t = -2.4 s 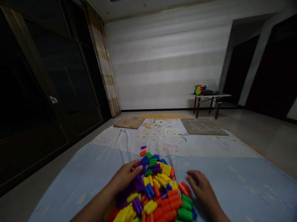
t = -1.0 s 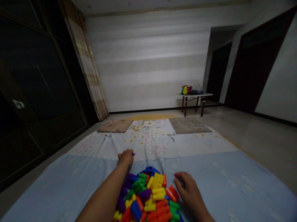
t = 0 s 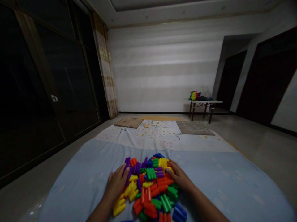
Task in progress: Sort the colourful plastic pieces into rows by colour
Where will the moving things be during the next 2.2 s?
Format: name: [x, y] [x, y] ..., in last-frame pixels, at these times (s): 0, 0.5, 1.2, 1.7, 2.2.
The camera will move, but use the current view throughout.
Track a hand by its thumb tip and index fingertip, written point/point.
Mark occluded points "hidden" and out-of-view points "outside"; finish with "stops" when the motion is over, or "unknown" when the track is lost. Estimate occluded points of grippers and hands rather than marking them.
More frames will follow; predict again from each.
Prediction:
left hand: [127, 169]/[127, 166] [144, 203]/[142, 178] [140, 194]/[142, 173] [119, 167]/[118, 160] [107, 179]/[105, 173]
right hand: [168, 169]/[167, 162] [158, 174]/[156, 162] [179, 215]/[166, 179] [164, 172]/[160, 160] [163, 165]/[163, 157]

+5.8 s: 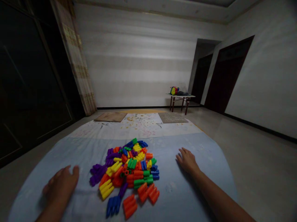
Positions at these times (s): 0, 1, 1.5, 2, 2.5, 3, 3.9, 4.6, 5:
left hand: [81, 165]/[77, 165] [105, 162]/[108, 161] [105, 162]/[108, 160] [106, 162]/[108, 161] [136, 161]/[137, 152] [138, 153]/[138, 152] [156, 182]/[160, 181] [165, 200]/[165, 199] [163, 197]/[164, 197]
right hand: [177, 156]/[179, 151] [147, 166]/[142, 152] outside/[117, 215] [147, 171]/[144, 161] [147, 167]/[144, 161] [150, 165]/[148, 158] [152, 168]/[151, 164] [155, 156]/[153, 154] [152, 159]/[151, 158]

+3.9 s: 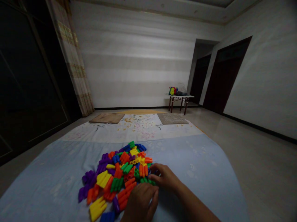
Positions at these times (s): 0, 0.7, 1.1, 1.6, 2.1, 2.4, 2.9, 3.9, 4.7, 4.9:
left hand: [156, 195]/[160, 193] [165, 215]/[165, 213] [164, 212]/[164, 211] [162, 211]/[162, 209] [151, 189]/[155, 188] [100, 163]/[101, 160] [96, 168]/[94, 171] [87, 165]/[91, 165] [86, 171]/[89, 171] [84, 172]/[87, 172]
right hand: [151, 177]/[150, 171] [154, 162]/[152, 159] [151, 165]/[149, 163] [159, 167]/[157, 165] [162, 169]/[159, 168] [162, 169]/[159, 169] [162, 169]/[159, 169] [162, 169]/[159, 168] [162, 167]/[159, 166] [159, 166]/[155, 164]

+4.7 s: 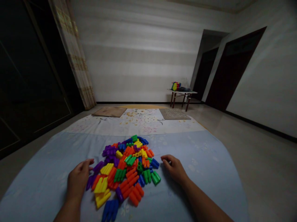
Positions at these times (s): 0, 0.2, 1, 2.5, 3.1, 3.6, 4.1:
yellow plastic piece: hidden hidden [156, 150] [160, 137] stops
blue plastic piece: [143, 141] [143, 141] [143, 141] [143, 141] [143, 141] [144, 141] [157, 143]
right hand: [164, 160]/[161, 159] [161, 159]/[157, 158] [160, 149]/[157, 147] [162, 139]/[161, 136] [161, 140]/[160, 138] [145, 143]/[146, 141] [160, 143]/[157, 141]

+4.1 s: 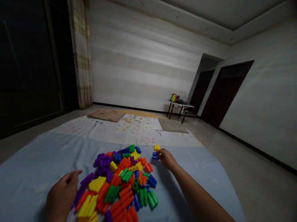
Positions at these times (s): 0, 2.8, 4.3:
blue plastic piece: [155, 156] [178, 149] [178, 151]
right hand: [159, 157]/[156, 154] [176, 152]/[176, 148] [132, 178]/[128, 172]

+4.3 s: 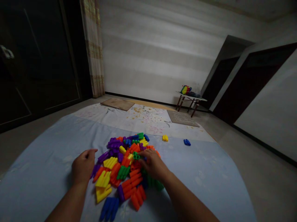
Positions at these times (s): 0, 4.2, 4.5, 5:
green plastic piece: [137, 156] [195, 157] [196, 157] [198, 160]
right hand: [140, 162]/[137, 156] [195, 159]/[197, 155] [196, 160]/[198, 156] [197, 163]/[200, 158]

